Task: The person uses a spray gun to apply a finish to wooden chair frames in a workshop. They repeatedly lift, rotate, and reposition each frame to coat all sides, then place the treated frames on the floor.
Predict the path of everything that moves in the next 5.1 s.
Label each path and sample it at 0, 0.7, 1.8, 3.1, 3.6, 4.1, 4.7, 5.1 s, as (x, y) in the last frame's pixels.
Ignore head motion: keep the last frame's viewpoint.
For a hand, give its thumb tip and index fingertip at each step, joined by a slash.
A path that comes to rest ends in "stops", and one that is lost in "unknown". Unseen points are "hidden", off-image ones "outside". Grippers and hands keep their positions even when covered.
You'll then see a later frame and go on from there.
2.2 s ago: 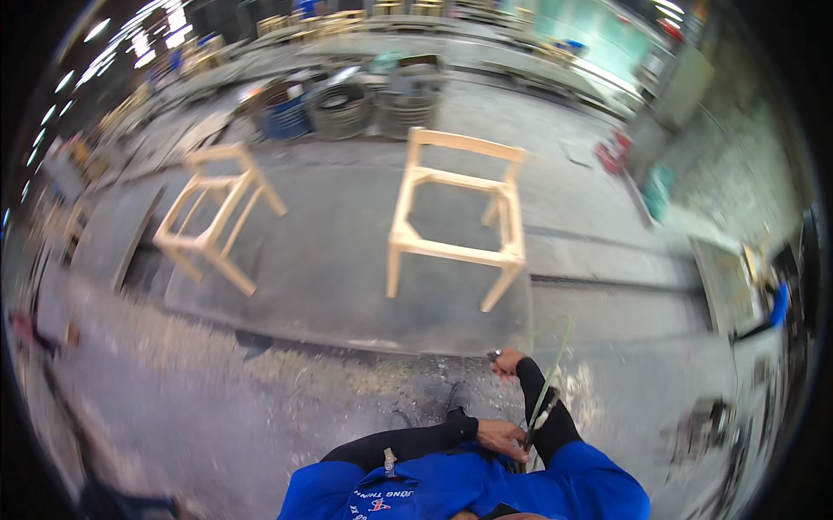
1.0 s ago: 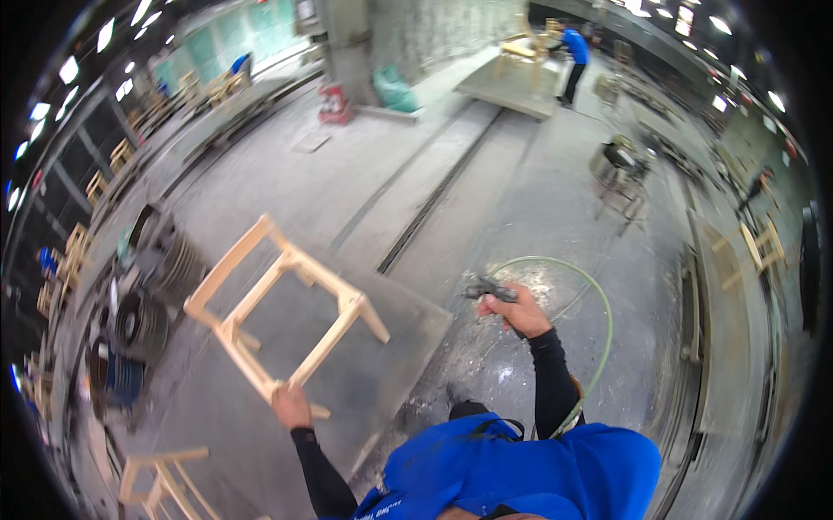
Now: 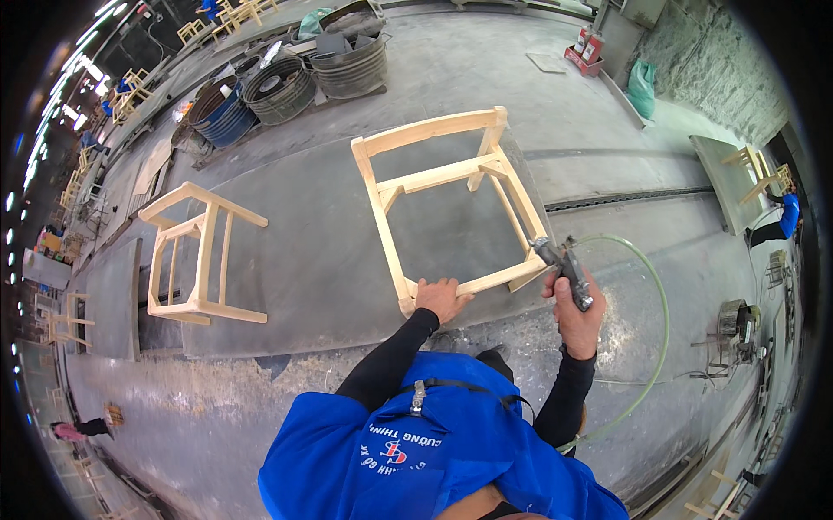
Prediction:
wooden chair frame: (449, 208) (462, 204) (460, 191) (462, 189) (467, 191) stops
spray gun with green hose: (564, 266) (616, 302) (598, 337) (503, 407) (530, 396) (597, 406) (605, 378) (546, 302)
left hand: (471, 297)/(452, 292) (470, 300)/(454, 290) (424, 211)/(409, 198) (360, 161)/(387, 158) (361, 162)/(392, 163) (376, 165)/(392, 165) (400, 175)/(405, 174) (401, 177)/(401, 179)
right hand: (558, 279)/(558, 262) (604, 310)/(606, 295) (588, 345)/(598, 327) (496, 421)/(503, 396) (517, 415)/(541, 377) (588, 411)/(598, 396) (597, 382)/(598, 375) (539, 311)/(543, 294)

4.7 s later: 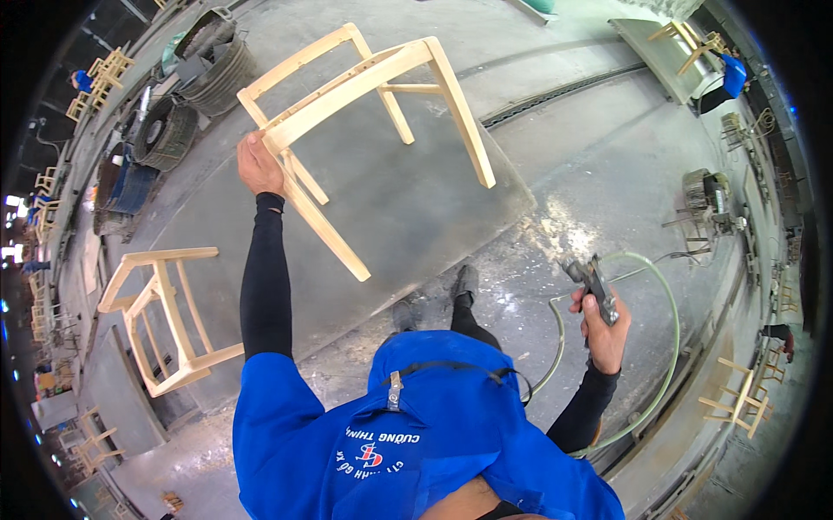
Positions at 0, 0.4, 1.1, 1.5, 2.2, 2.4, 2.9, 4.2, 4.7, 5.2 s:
wooden chair frame: (362, 130) (367, 122) (375, 125) (371, 125) (374, 123) (377, 139) (406, 182) (331, 194) (334, 191) (326, 174)
spray gun with green hose: (594, 286) (481, 215) (436, 191) (448, 219) (600, 284) (606, 333) (593, 334) (452, 324) (548, 307) (593, 327)
left hand: (252, 136)/(263, 133) (255, 137)/(263, 142) (262, 134)/(266, 139) (265, 129)/(271, 135) (259, 137)/(268, 130) (279, 164)/(300, 160) (325, 234)/(335, 238) (308, 286)/(277, 282) (295, 263)/(252, 251) (227, 192)/(203, 184)
right hand: (585, 295)/(583, 285) (475, 229)/(475, 207) (430, 203)/(431, 185) (441, 230)/(443, 209) (586, 302)/(600, 270) (594, 342)/(602, 320) (584, 340)/(593, 317) (458, 354)/(452, 307) (544, 322)/(547, 293) (598, 343)/(589, 311)

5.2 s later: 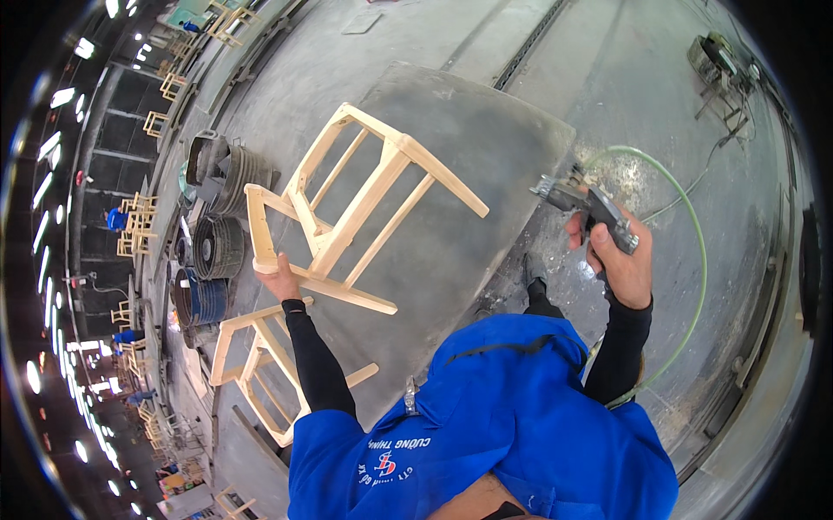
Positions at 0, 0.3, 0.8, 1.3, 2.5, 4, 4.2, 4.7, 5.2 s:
wooden chair frame: (354, 208) (353, 205) (352, 203) (359, 200) (357, 194) (359, 184) (361, 182) (364, 181) (377, 194)
spray gun with green hose: (588, 211) (598, 226) (611, 239) (549, 284) (500, 350) (568, 273) (572, 251) (526, 254) (545, 254)
left hand: (281, 253)/(261, 255) (274, 249)/(252, 253) (273, 241)/(255, 240) (248, 221)/(231, 221) (258, 200)/(248, 204) (251, 194)/(248, 196) (251, 194)/(247, 197) (253, 194)/(248, 197) (314, 227)/(308, 224)
right hand: (596, 222)/(582, 200) (594, 232)/(588, 232) (609, 245)/(600, 240) (550, 321)/(548, 268) (495, 377)/(500, 329) (559, 281)/(572, 252) (559, 268)/(571, 232) (518, 277)/(518, 238) (539, 269)/(543, 239)

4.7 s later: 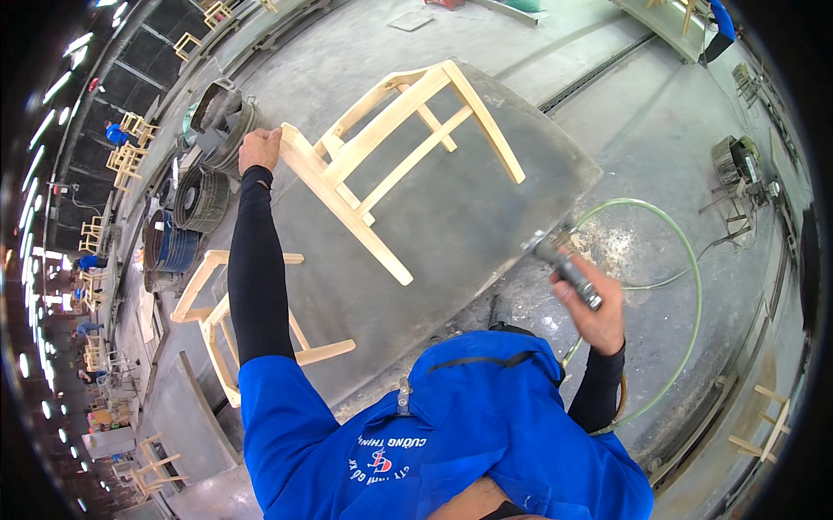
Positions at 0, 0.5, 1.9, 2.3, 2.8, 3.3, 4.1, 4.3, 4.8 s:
wooden chair frame: (397, 156) (413, 171) (423, 208) (418, 216) (394, 226) (373, 175) (363, 220) stops
spray gun with green hose: (566, 268) (575, 275) (577, 300) (580, 303) (572, 293) (584, 296) (564, 337) (572, 372) (446, 418)
left hand: (278, 131)/(270, 134) (336, 184)/(330, 179) (415, 244)/(399, 217) (371, 288)/(362, 273) (332, 265)/(327, 257) (281, 202)/(276, 181) (383, 284)/(371, 271) (387, 265)/(375, 251) (388, 291)/(378, 277)
right hand: (554, 288)/(562, 250) (567, 288)/(574, 261) (561, 305)/(578, 285) (565, 306)/(584, 286) (564, 304)/(575, 280) (567, 306)/(580, 275) (547, 350)/(576, 316) (556, 380)/(583, 352) (427, 436)/(453, 401)

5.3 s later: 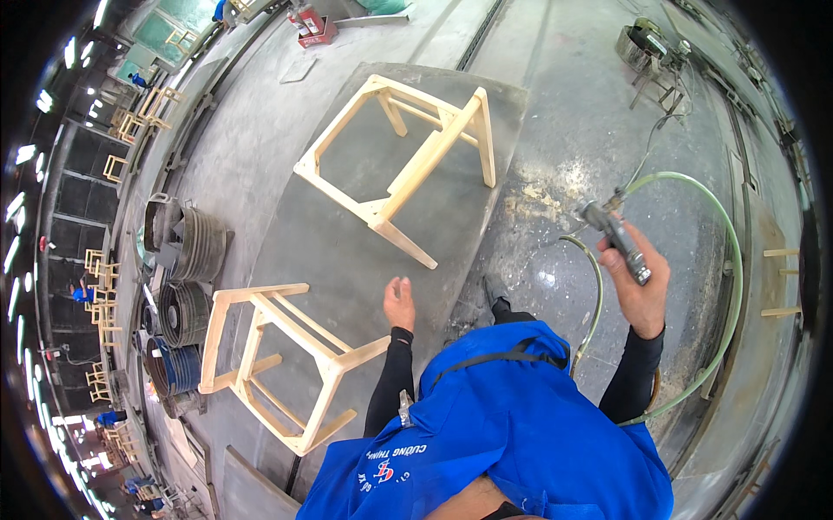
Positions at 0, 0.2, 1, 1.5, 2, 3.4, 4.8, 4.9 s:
wooden chair frame: (404, 159) (409, 155) (395, 113) (370, 115) (344, 128) (349, 105) (361, 122) (366, 115)
spray gun with green hose: (616, 238) (643, 231) (612, 157) (565, 164) (564, 214) (446, 144) (407, 111) (418, 108)
left hand: (407, 280)/(396, 277) (389, 240)/(373, 234) (278, 160)/(291, 164) (267, 139)/(274, 157) (260, 128)/(272, 144) (239, 130)/(249, 144) (252, 113)/(257, 127) (255, 110)/(258, 125)
right hand: (604, 255)/(613, 219) (635, 242)/(640, 216) (609, 168)/(605, 150) (572, 183)/(561, 150) (572, 236)/(562, 199) (443, 149)/(443, 141) (401, 115)/(400, 110) (413, 111)/(413, 103)

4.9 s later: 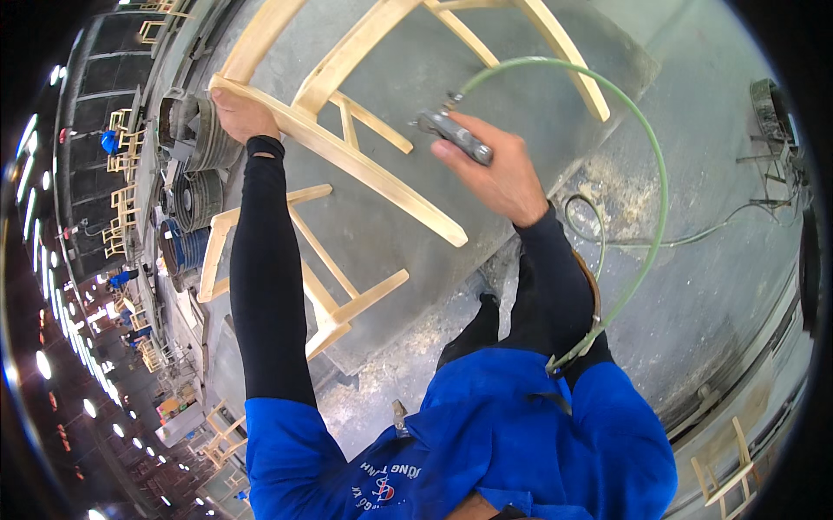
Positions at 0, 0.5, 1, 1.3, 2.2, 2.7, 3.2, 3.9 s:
wooden chair frame: (391, 78) (409, 47) (427, 41) (426, 31) (416, 24) (445, 24) (444, 33) (444, 33)
spray gun with green hose: (452, 134) (556, 213) (691, 280) (642, 227) (629, 247) (627, 295) (613, 288) (538, 287)
left hand: (213, 88)/(234, 87) (229, 81)/(251, 83) (256, 70)/(265, 77) (262, 56)/(267, 67) (269, 75)/(295, 79) (491, 76)/(464, 69) (474, 228)/(462, 220) (422, 303)/(421, 305)
right hand: (440, 145)/(450, 117) (557, 244)/(562, 174) (674, 295)/(695, 250) (626, 238)/(641, 205) (619, 251)/(619, 245) (617, 295)/(612, 299) (598, 297)/(615, 268) (521, 293)/(544, 267)

